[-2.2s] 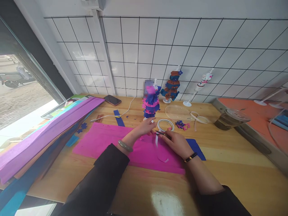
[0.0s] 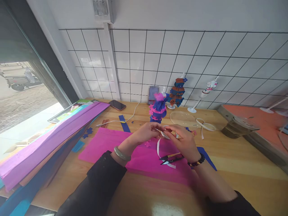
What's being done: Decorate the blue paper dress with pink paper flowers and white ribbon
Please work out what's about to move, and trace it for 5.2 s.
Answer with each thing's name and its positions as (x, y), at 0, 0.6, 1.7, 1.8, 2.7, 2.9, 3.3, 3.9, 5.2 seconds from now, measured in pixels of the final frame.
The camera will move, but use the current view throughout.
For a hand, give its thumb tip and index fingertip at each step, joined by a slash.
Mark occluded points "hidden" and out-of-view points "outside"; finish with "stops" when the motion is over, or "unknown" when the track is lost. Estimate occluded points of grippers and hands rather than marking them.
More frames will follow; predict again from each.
left hand: (159, 136)/(165, 131) (161, 129)/(166, 125) (162, 132)/(167, 127) (162, 132)/(167, 127) (165, 133)/(168, 132) (165, 131)/(168, 129) (163, 127)/(164, 123) (159, 120)/(159, 120) (160, 119)/(160, 120)
right hand: (167, 133)/(165, 130) (167, 124)/(163, 123) (167, 127)/(162, 124) (166, 127)/(162, 124) (166, 128)/(162, 125) (167, 126)/(163, 127) (167, 125)/(164, 126) (168, 123)/(167, 121) (167, 118)/(163, 115)

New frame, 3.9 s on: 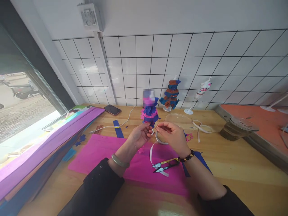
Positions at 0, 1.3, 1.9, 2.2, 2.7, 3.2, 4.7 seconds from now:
left hand: (150, 125)/(150, 125) (151, 124)/(151, 125) (151, 124)/(151, 127) (151, 125)/(151, 126) (151, 125)/(151, 126) (152, 125)/(151, 126) (154, 120)/(151, 126)
right hand: (158, 128)/(157, 126) (158, 122)/(155, 119) (159, 124)/(153, 119) stops

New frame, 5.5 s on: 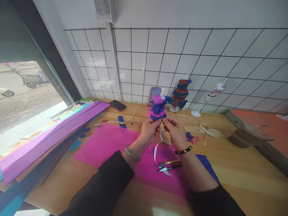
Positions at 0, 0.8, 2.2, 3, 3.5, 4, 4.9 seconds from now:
small pink paper flower: hidden hidden hidden (150, 148) (165, 120) (162, 119) (162, 121)
right hand: (163, 119)/(163, 121) (162, 120)/(162, 121) (167, 118)/(166, 122) (153, 150)/(156, 154) (165, 122)/(165, 123) (163, 120)/(163, 123) (163, 119)/(164, 124)

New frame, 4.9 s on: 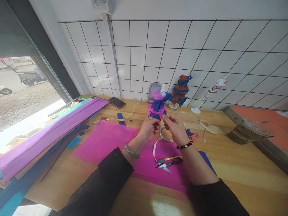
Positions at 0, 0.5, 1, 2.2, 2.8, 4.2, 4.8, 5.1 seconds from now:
left hand: (160, 122)/(156, 122) (158, 120)/(157, 121) (159, 121)/(159, 122) (179, 136)/(171, 147) (156, 117)/(151, 121) (157, 119)/(152, 120) (159, 125)/(154, 127) (161, 133)/(156, 136)
right hand: (162, 115)/(163, 121) (168, 112)/(165, 119) (171, 111)/(168, 119) (164, 87)/(162, 86) (168, 90)/(168, 80) (161, 118)/(164, 115) (172, 115)/(175, 111) unknown

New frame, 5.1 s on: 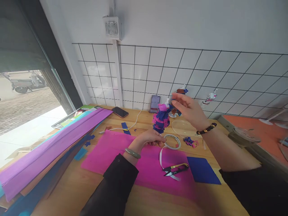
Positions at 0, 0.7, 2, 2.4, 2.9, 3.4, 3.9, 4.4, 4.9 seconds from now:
left hand: (168, 141)/(162, 144) (169, 142)/(163, 146) (143, 136)/(143, 136) (143, 141)/(143, 141) (159, 152)/(154, 158) (166, 152)/(161, 143) (167, 154)/(163, 144) (168, 155)/(165, 144) (167, 156)/(170, 148)

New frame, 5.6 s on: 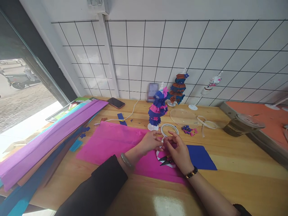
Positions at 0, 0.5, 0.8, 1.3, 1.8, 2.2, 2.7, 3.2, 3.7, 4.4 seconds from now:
black and yellow thread snips: (167, 160) (167, 160) (167, 160) (171, 158) (178, 142) (173, 140) (172, 144) (169, 144) stops
left hand: (165, 145)/(162, 135) (164, 140)/(163, 141) (162, 139)/(162, 140) (160, 142)/(161, 138) (163, 143)/(161, 137) (163, 138)/(162, 138) stops
right hand: (167, 140)/(167, 132) (166, 140)/(168, 136) (168, 141)/(168, 135) (173, 157)/(169, 156) (177, 146)/(176, 149) (174, 143)/(171, 146) (170, 146)/(166, 143) (168, 146)/(164, 143) stops

